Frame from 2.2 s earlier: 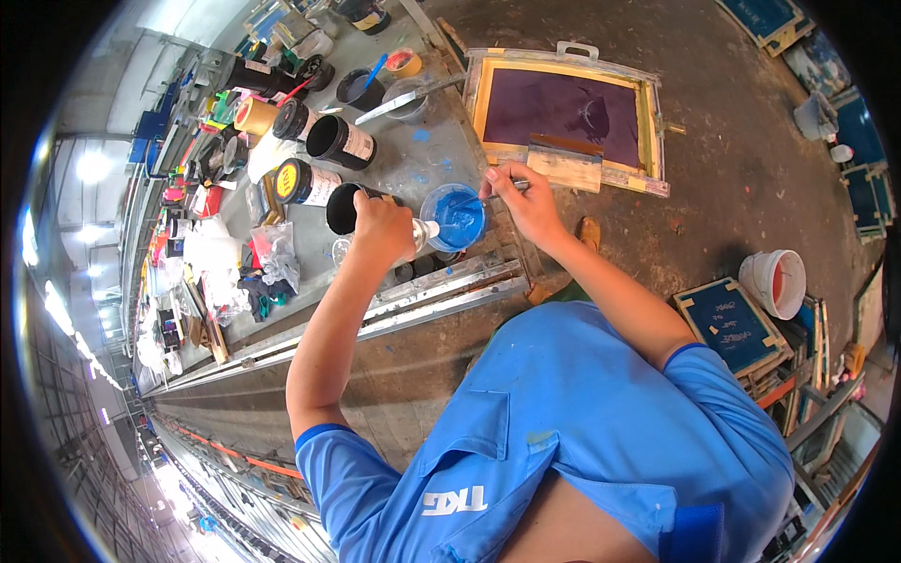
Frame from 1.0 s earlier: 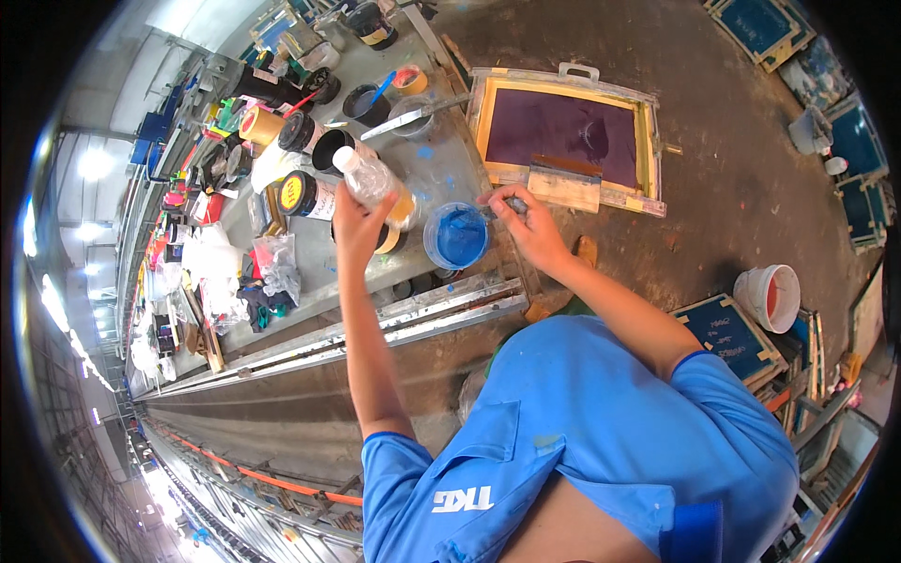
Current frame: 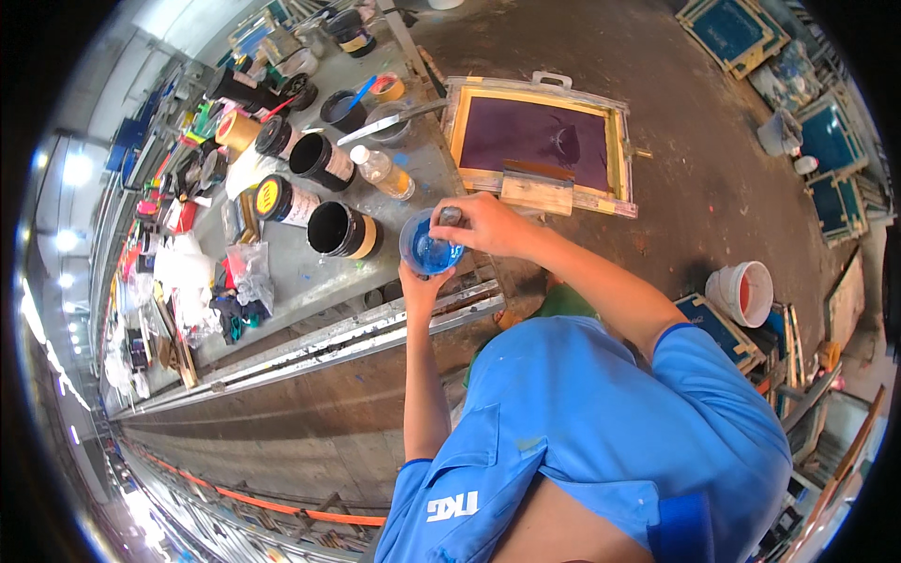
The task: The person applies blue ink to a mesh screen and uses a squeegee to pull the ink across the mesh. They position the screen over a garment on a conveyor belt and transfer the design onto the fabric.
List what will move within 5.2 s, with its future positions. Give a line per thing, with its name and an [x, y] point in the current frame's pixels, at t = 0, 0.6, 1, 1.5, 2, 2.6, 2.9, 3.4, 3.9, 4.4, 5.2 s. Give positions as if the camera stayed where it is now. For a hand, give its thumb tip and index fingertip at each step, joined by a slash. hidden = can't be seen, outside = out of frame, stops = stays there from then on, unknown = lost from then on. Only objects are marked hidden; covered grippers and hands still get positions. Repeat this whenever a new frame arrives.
plastic cup of blue ink: [431, 243] [437, 234] [499, 220] [637, 212] [711, 204] [680, 149] [657, 131] [637, 130] [638, 127] [638, 119] [633, 117]
long metal ink spatula: [445, 225] [485, 214] [560, 210] [686, 203] [749, 203] [719, 134] [692, 114] [651, 107] [637, 97] [632, 96] [622, 87]
left hand: [450, 271]/[419, 246] [461, 258]/[420, 235] [508, 251]/[468, 211] [611, 248]/[585, 206] [687, 237]/[668, 206] [671, 189]/[642, 159] [650, 171]/[615, 146] [628, 175]/[592, 172] [623, 176]/[588, 177] [619, 172]/[584, 168] [616, 170]/[583, 165]
right hand: [441, 233]/[443, 221] [486, 207]/[485, 203] [571, 200]/[568, 194] [694, 202]/[690, 198] [752, 207]/[750, 199] [729, 137]/[723, 129] [697, 114]/[689, 107] [659, 104]/[652, 102] [641, 97]/[635, 99] [639, 95]/[633, 96] [625, 89]/[619, 90]

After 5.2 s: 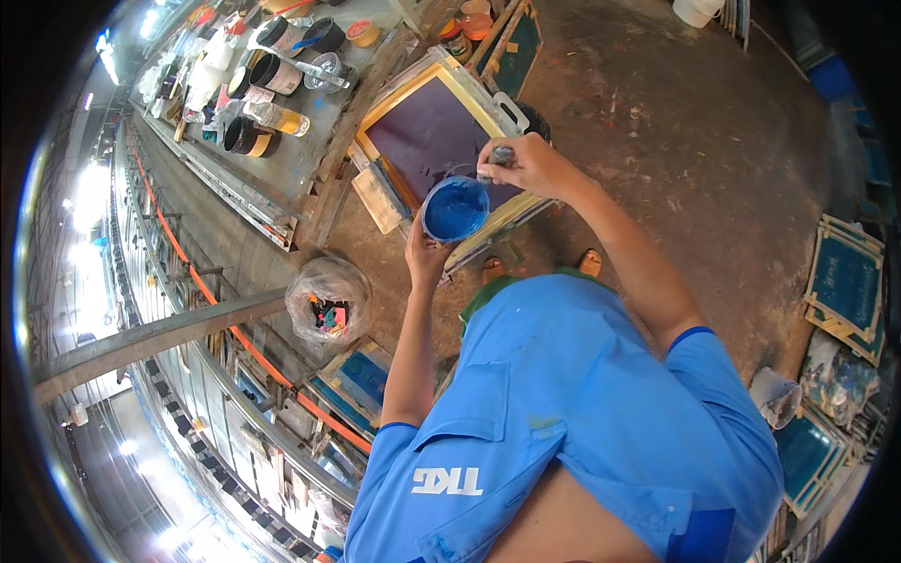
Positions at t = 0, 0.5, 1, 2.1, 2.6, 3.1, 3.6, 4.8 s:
long metal ink spatula: [486, 172] [480, 195] [473, 197] [512, 184] [534, 193] [490, 183] [505, 189] [487, 199]
left hand: [461, 237]/[428, 206] [459, 235]/[427, 209] [456, 236]/[423, 202] [455, 236]/[443, 193] [444, 230]/[449, 186] [435, 237]/[421, 190] [431, 231]/[430, 186] [440, 233]/[434, 191]
right hand: [480, 176]/[484, 172] [483, 193]/[481, 191] [476, 210]/[471, 201] [520, 185]/[514, 181] [541, 194]/[539, 188] [505, 181]/[495, 177] [539, 172]/[529, 173] [492, 206]/[488, 199]

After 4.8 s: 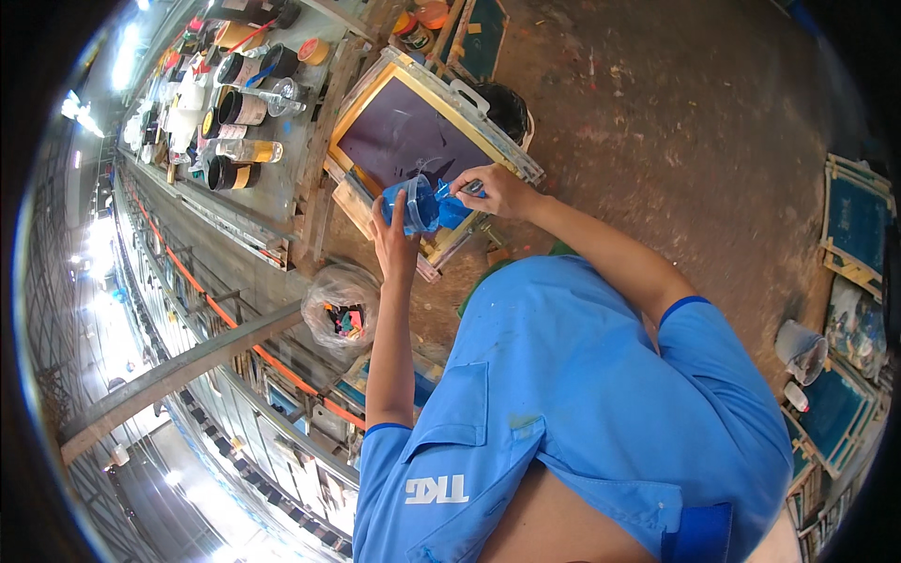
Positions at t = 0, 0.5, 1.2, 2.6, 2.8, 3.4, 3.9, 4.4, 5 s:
plastic cup of blue ink: [411, 205] [398, 212] [409, 225] [410, 209] [413, 203] [390, 207] [292, 216] [274, 203] [264, 206]
long metal ink spatula: [453, 191] [475, 216] [485, 186] [508, 181] [508, 149] [507, 158] [430, 159] [282, 189] [264, 198]
left hand: [419, 231]/[403, 192] [420, 232]/[375, 214] [439, 241]/[398, 235] [439, 219]/[404, 221] [444, 216]/[404, 216] [430, 208]/[390, 216] [326, 206]/[300, 224] [306, 191]/[282, 216] [390, 269]/[368, 276]
right hand: [458, 198]/[455, 191] [494, 228]/[484, 219] [502, 180]/[496, 176] [557, 168]/[538, 163] [557, 125]/[540, 123] [576, 127]/[566, 131] [521, 125]/[505, 138] [349, 141]/[346, 151] [302, 172]/[308, 172]

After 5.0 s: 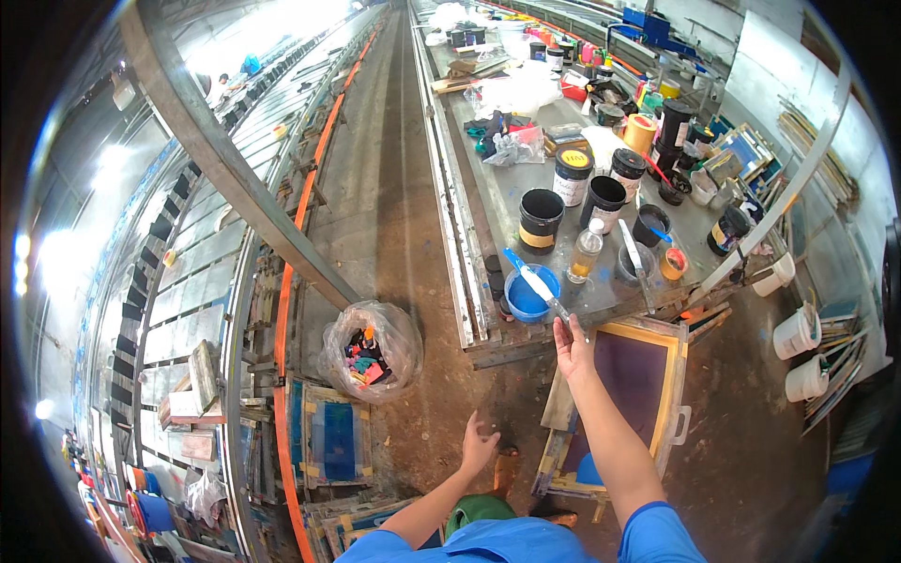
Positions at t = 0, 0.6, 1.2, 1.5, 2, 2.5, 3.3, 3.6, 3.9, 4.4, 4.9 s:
framed purple mesh printing screen: [621, 408] [621, 408] [621, 408] [621, 408] [621, 408] [621, 408] [615, 412] [613, 410] [610, 420] [672, 504] [563, 524]
wooden-handled squeegee: [559, 401] [559, 401] [578, 405] [618, 456] [601, 451] [626, 421] [607, 504] [591, 442] [564, 445] [617, 518] [450, 488]
left hand: [499, 434]/[473, 411] [512, 423]/[506, 417] [560, 413]/[553, 407] [591, 454]/[598, 438] [584, 443]/[589, 429] [592, 431]/[607, 424] [568, 515]/[591, 497] [563, 452]/[552, 448] [548, 433]/[538, 442] [594, 500]/[595, 492] [422, 454]/[450, 443]
right hand: [572, 316]/[568, 317] [596, 374]/[583, 369] [656, 499]/[650, 494] [642, 520]/[636, 520] outside [671, 498]/[665, 497] [667, 415]/[655, 414] [658, 424]/[655, 415] [661, 435]/[658, 424] [720, 521]/[720, 508] [731, 516]/[730, 491]

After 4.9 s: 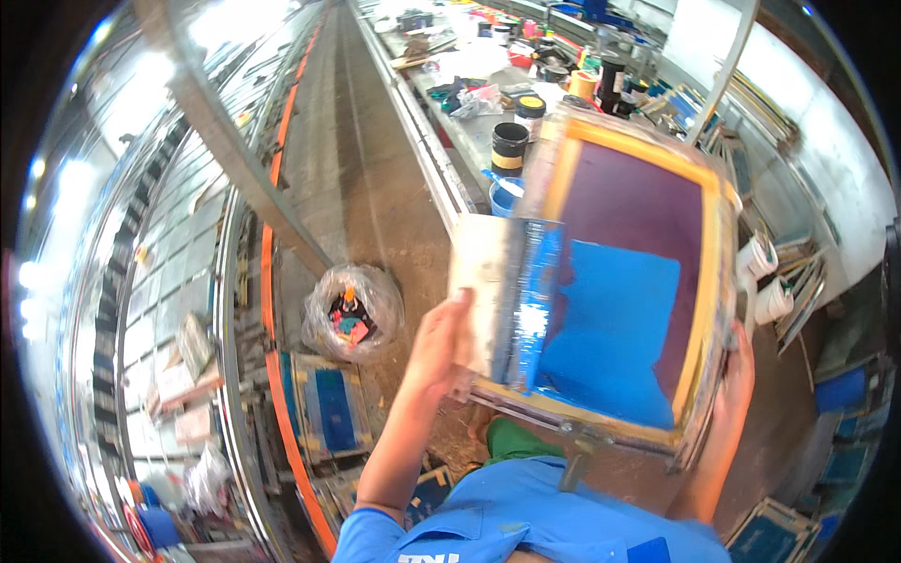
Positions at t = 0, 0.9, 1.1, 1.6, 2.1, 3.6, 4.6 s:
framed purple mesh printing screen: [612, 284] [333, 165] [340, 125] [349, 79] [318, 70] [312, 43] [324, 30]
wooden-handled squeegee: [503, 300] [247, 205] [263, 166] [297, 110] [279, 96] [287, 58] [302, 41]
left hand: [464, 292]/[481, 295] [232, 199]/[236, 214] [252, 161]/[252, 175] [284, 108]/[290, 116] [272, 94]/[275, 101] [283, 57]/[285, 60] [297, 39]/[299, 42]
right hand: [740, 334]/[729, 318] [376, 119]/[376, 122] [385, 96]/[386, 99] [389, 70]/[391, 72] [353, 57]/[354, 59] [333, 34]/[333, 37] [338, 21]/[338, 24]

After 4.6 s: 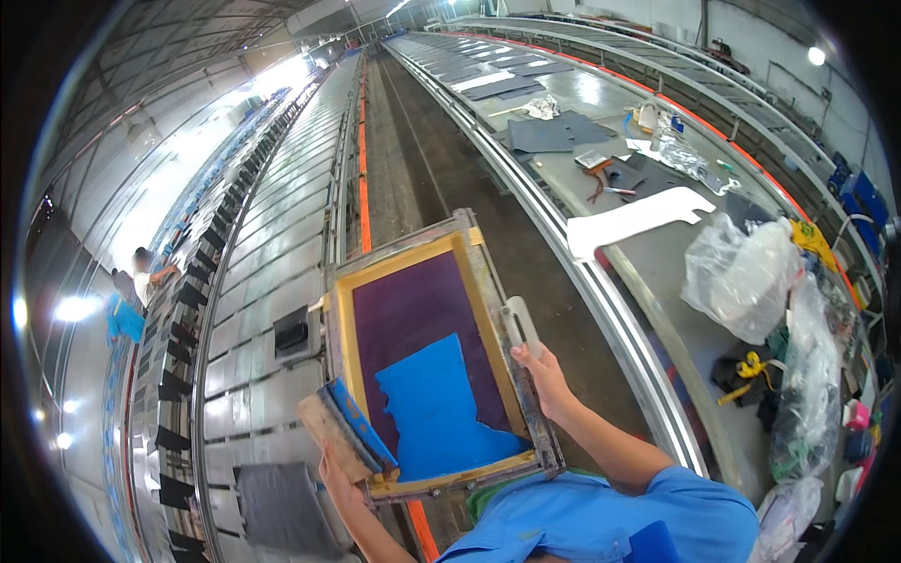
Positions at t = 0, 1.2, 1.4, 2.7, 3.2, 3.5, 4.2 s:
framed purple mesh printing screen: [429, 363] [379, 140] [371, 132] [381, 86] [423, 68] [445, 64] [459, 77]
wooden-handled squeegee: [345, 432] [327, 186] [322, 176] [347, 106] [400, 73] [428, 66] [445, 78]
left hand: [323, 445]/[334, 437] [316, 179]/[316, 195] [313, 170]/[313, 185] [342, 103]/[339, 111] [395, 72]/[398, 76] [422, 64]/[425, 68] [442, 74]/[445, 80]
right hand: [515, 347]/[513, 346] [413, 119]/[417, 125] [401, 111]/[404, 117] [397, 75]/[399, 79] [444, 68]/[449, 71] [462, 65]/[467, 68] [475, 81]/[478, 82]

